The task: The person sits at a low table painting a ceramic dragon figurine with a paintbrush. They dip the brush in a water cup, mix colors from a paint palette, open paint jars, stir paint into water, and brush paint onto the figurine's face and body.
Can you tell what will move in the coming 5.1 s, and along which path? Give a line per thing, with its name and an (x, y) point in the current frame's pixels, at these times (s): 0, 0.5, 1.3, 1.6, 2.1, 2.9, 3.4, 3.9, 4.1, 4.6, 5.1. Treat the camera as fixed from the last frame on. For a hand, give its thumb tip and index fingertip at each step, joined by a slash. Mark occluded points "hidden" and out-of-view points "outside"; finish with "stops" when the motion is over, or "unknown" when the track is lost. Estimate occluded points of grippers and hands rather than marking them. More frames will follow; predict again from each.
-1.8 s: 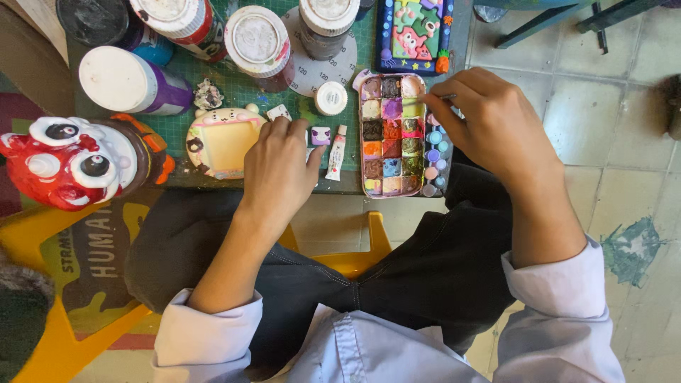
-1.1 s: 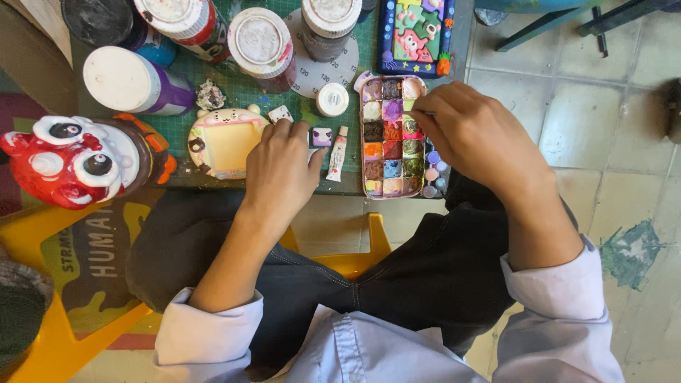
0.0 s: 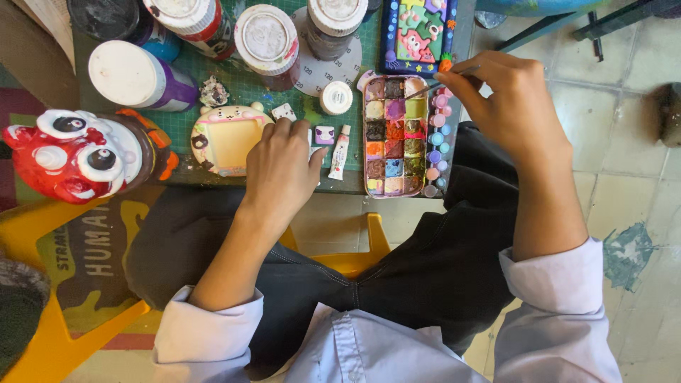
red and white ceramic dragon figurine: (90, 154) (90, 154) (90, 154) (90, 152) (71, 157) (344, 185) (359, 199) (358, 199) (358, 201) (361, 201) (368, 202)
thin blue-handled paintbrush: (452, 79) (450, 86) (493, 96) (477, 109) (473, 157) (615, 250) (558, 271) (579, 278) (558, 274) (586, 284) (593, 284)
left hand: (322, 153)/(305, 130) (320, 157)/(303, 136) (159, 201)/(44, 176) (168, 175)/(64, 148) (146, 163)/(42, 156) (327, 257)/(348, 175) (336, 259)/(364, 186) (341, 260)/(367, 189) (342, 260)/(368, 189) (341, 259)/(363, 188) (353, 264)/(371, 191)
right hand: (447, 78)/(456, 74) (443, 90)/(450, 85) (533, 83)/(516, 94) (528, 92)/(508, 111) (532, 135)/(503, 144) outside/(652, 252) (647, 313)/(594, 268) (680, 328)/(620, 284) (650, 320)/(587, 275) outside/(615, 279) outside/(615, 273)

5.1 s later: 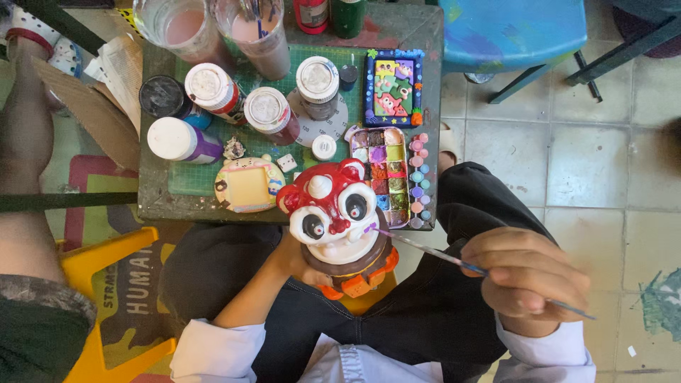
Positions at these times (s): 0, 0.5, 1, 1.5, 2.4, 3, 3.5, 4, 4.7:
red and white ceramic dragon figurine: (339, 226) (340, 222) (340, 220) (307, 209) (304, 207) (309, 207) (328, 214) stops
thin blue-handled paintbrush: (479, 270) (478, 268) (472, 275) (495, 197) (419, 159) (420, 160) (421, 191) (423, 236) (422, 246)
left hand: (328, 277)/(346, 218) (333, 280)/(351, 219) (336, 279)/(358, 220) (315, 276)/(339, 214) (296, 269)/(321, 210) (299, 265)/(325, 206) (324, 263)/(327, 203) (330, 267)/(332, 209) (333, 267)/(334, 211)
right hand: (537, 304)/(503, 264) (531, 304)/(493, 266) (520, 309)/(485, 270) (533, 198)/(517, 198) (402, 160)/(402, 150) (406, 162)/(403, 152) (474, 210)/(465, 216) (448, 251)/(439, 237) (440, 264)/(432, 244)

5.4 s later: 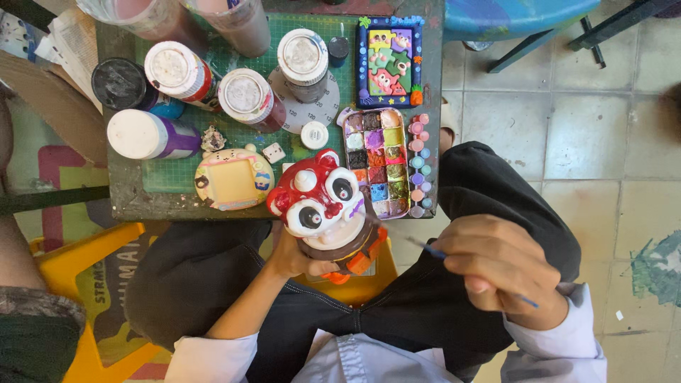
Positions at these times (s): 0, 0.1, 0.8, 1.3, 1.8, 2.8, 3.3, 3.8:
thin blue-handled paintbrush: (455, 261) (458, 262) (466, 268) (452, 267) (423, 272) (431, 271) (460, 276) (410, 263)
left hand: (332, 268)/(334, 210) (332, 269)/(335, 210) (335, 267)/(333, 208) (331, 269)/(337, 208) (328, 270)/(342, 212) (332, 269)/(343, 210) (355, 266)/(334, 205) (353, 256)/(320, 199)
right hand: (465, 277)/(453, 256) (468, 277)/(455, 255) (472, 275)/(459, 255) (485, 294)/(467, 268) (441, 298)/(442, 272) (451, 283)/(447, 267) (478, 288)/(473, 275) (410, 294)/(417, 265)

